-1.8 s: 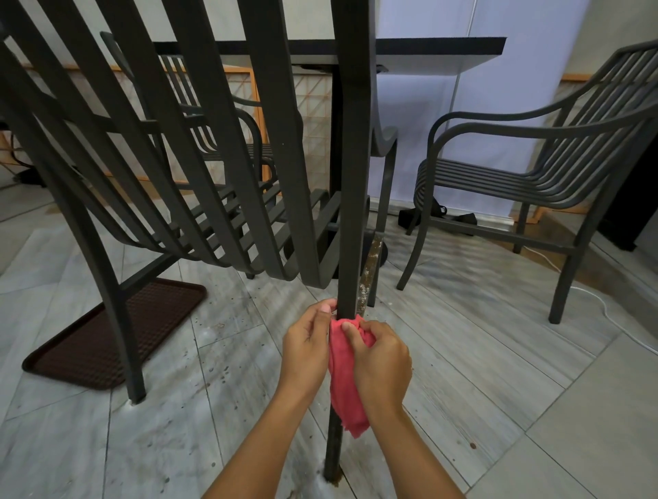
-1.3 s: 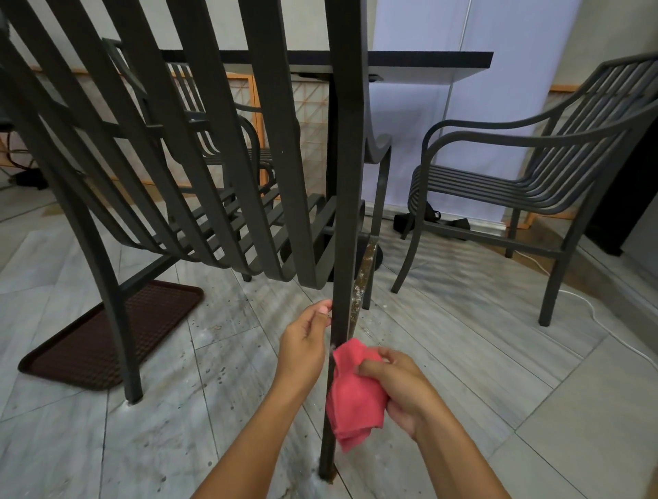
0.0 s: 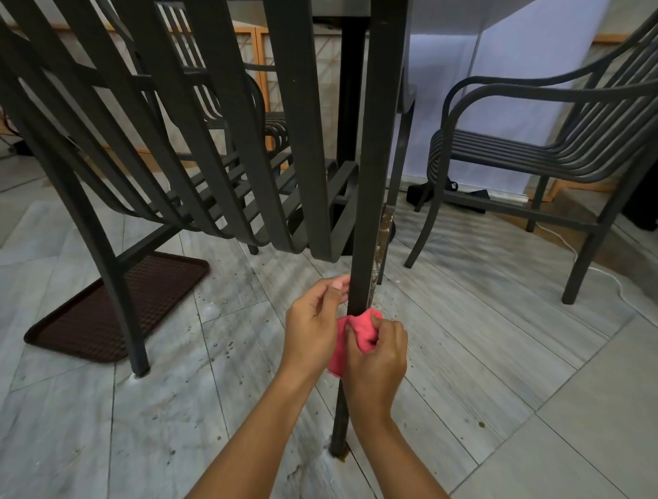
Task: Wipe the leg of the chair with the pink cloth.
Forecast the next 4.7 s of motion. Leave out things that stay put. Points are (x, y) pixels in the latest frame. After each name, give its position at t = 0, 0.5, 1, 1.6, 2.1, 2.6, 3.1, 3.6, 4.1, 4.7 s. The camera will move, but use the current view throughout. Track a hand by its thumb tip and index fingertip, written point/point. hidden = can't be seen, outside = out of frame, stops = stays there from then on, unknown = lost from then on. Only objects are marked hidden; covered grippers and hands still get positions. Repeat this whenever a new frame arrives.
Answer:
pink cloth: (354, 340) (353, 354) (353, 361) (359, 330) (358, 359) (348, 377) (363, 405) (349, 385) (344, 400) (341, 431)
left hand: (336, 283)/(355, 273) (349, 303)/(353, 285) (338, 319)/(330, 297) (358, 307)/(356, 300) (358, 313)/(354, 301) (354, 318)/(353, 303) (323, 342)/(317, 323) (350, 349)/(349, 342) (349, 348)/(347, 344) (348, 353)/(346, 345)
right hand: (347, 324)/(363, 326) (348, 337)/(362, 336) (358, 338)/(379, 321) (350, 316)/(366, 320) (341, 340)/(360, 345) (344, 358)/(359, 359) (366, 386)/(378, 373) (351, 361)/(349, 355) (341, 384)/(351, 373) (348, 408)/(348, 407)

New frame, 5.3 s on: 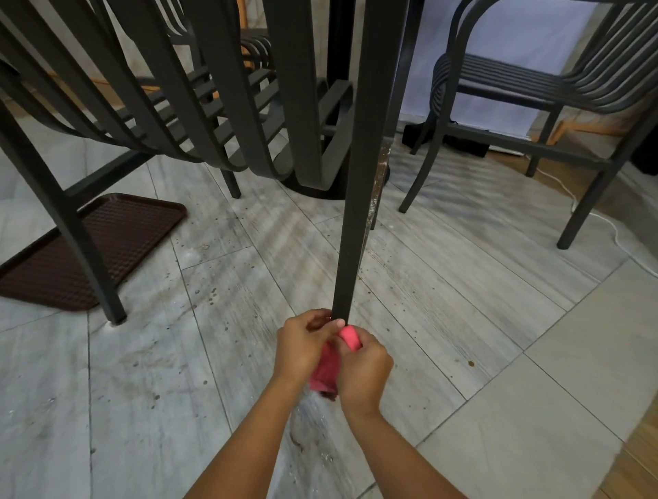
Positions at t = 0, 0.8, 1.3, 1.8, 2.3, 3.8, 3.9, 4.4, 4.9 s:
pink cloth: (333, 360) (327, 378) (345, 418) (328, 379) (322, 396) (379, 384) (378, 384) (410, 387) (436, 304)
left hand: (342, 319)/(334, 308) (341, 315)/(336, 311) (338, 327)/(325, 313) (342, 338)/(333, 333) (342, 337)/(332, 336) (379, 360)/(367, 352) (390, 363)/(379, 366) (400, 351)/(391, 372) (418, 285)/(415, 300)
right hand: (335, 334)/(335, 335) (333, 358)/(333, 360) (347, 390)/(350, 386) (332, 354)/(329, 359) (332, 374)/(328, 377) (379, 341)/(383, 354) (381, 336)/(385, 352) (397, 334)/(421, 338) (448, 273)/(441, 249)

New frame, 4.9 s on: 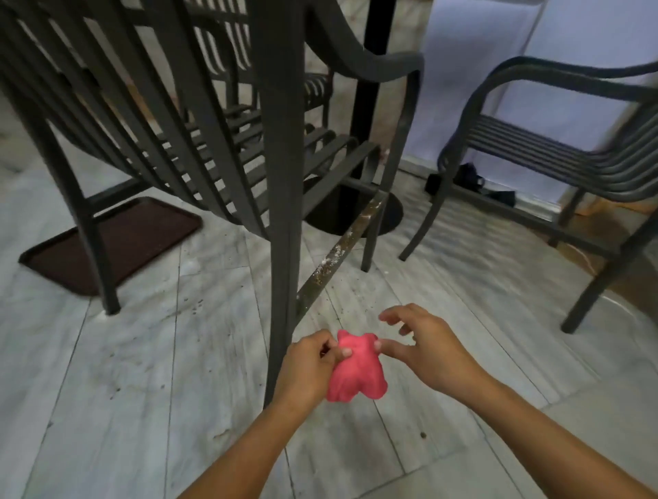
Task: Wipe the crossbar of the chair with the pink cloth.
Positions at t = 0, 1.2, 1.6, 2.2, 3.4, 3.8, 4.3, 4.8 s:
pink cloth: (357, 367) (348, 329) (366, 330) (305, 312) (304, 298) (324, 288) (325, 298) (298, 312)
left hand: (348, 344)/(339, 360) (355, 338)/(366, 335) (340, 331)/(346, 335) (299, 319)/(286, 297) (295, 323)/(281, 300) (293, 323)/(281, 303) (301, 338)/(278, 306) (296, 335)/(284, 312)
right hand: (371, 341)/(375, 315) (353, 337)/(339, 306) (359, 329)/(360, 305) (306, 316)/(286, 270) (307, 314)/(289, 286) (321, 290)/(310, 265) (317, 296)/(306, 270) (300, 336)/(290, 306)

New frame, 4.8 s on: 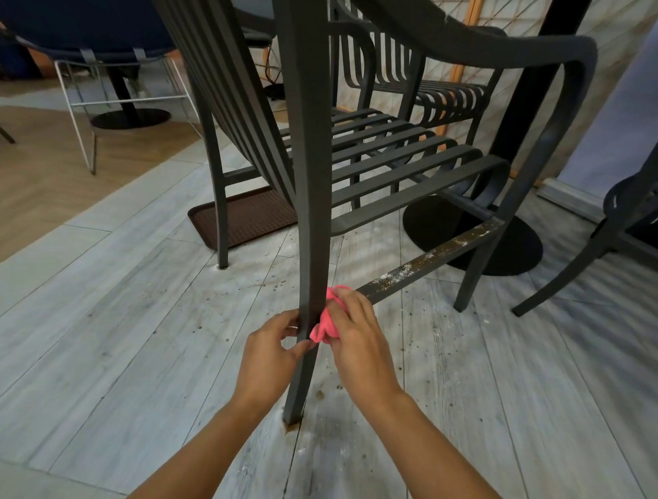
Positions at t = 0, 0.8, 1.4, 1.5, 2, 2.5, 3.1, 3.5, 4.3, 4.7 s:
pink cloth: (330, 316) (384, 290) (319, 334) (317, 332) (343, 317) (431, 295) (369, 279) (382, 281) (417, 265) (483, 256)
left hand: (317, 338)/(314, 309) (315, 336)/(306, 308) (305, 341)/(313, 312) (304, 341)/(312, 311) (299, 340)/(308, 311) (307, 346)/(297, 326) (384, 321)/(385, 286) (365, 342)/(362, 296) (362, 349)/(356, 299) (369, 340)/(362, 293)
right hand: (325, 342)/(324, 307) (380, 301)/(377, 269) (303, 329)/(327, 295) (303, 328)/(328, 298) (334, 313)/(348, 292) (425, 291)/(434, 271) (356, 311)/(347, 291) (382, 306)/(372, 276) (417, 295)/(405, 263) (482, 263)/(475, 227)

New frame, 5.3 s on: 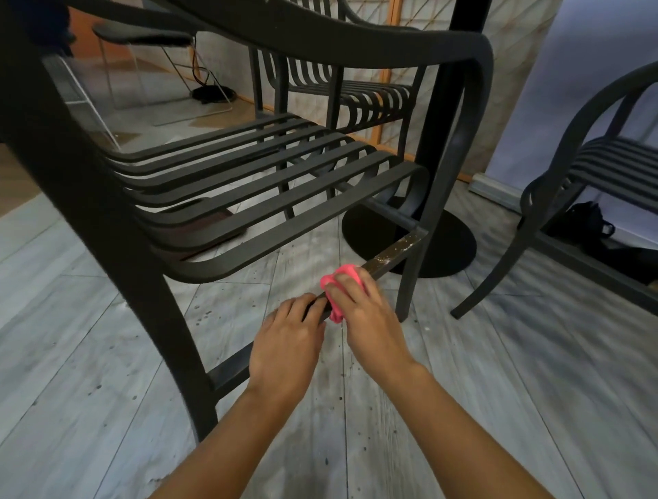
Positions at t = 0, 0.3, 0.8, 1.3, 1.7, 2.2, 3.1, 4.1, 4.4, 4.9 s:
pink cloth: (341, 288) (348, 283) (366, 270) (382, 259) (428, 249) (342, 271) (379, 264) (439, 234) (415, 241) (410, 260)
left hand: (319, 335)/(320, 303) (310, 336)/(318, 304) (311, 335)/(318, 305) (316, 334)/(322, 305) (338, 295)/(334, 278) (314, 278)/(319, 267) (321, 292)/(325, 287) (374, 278)/(371, 253) (369, 274)/(370, 253) (368, 276)/(369, 255)
right hand: (345, 317)/(329, 283) (351, 316)/(337, 279) (370, 304)/(357, 268) (379, 284)/(367, 252) (431, 247)/(421, 219) (338, 302)/(325, 261) (372, 281)/(363, 257) (439, 229)/(429, 217) (416, 227)/(411, 203) (410, 232)/(407, 221)

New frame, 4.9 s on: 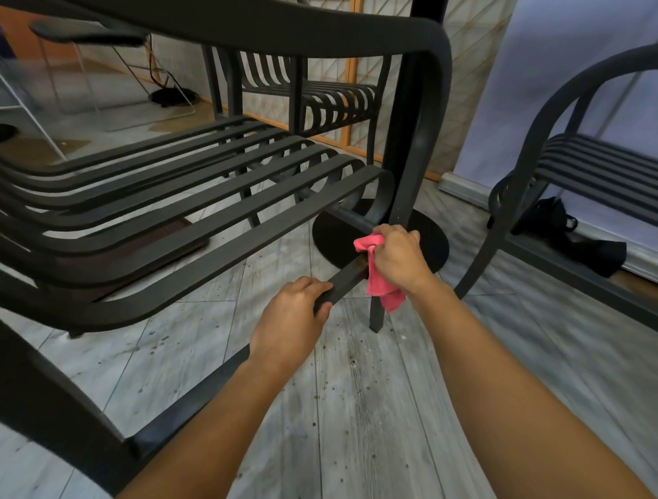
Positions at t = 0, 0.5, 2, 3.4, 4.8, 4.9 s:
pink cloth: (378, 272) (373, 284) (362, 241) (410, 245) (409, 298) (413, 300)
right hand: (377, 243)/(373, 229) (368, 257)/(352, 254) (365, 240)/(370, 222) (409, 224)/(412, 202) (400, 262)/(391, 266) (413, 261)/(403, 264)

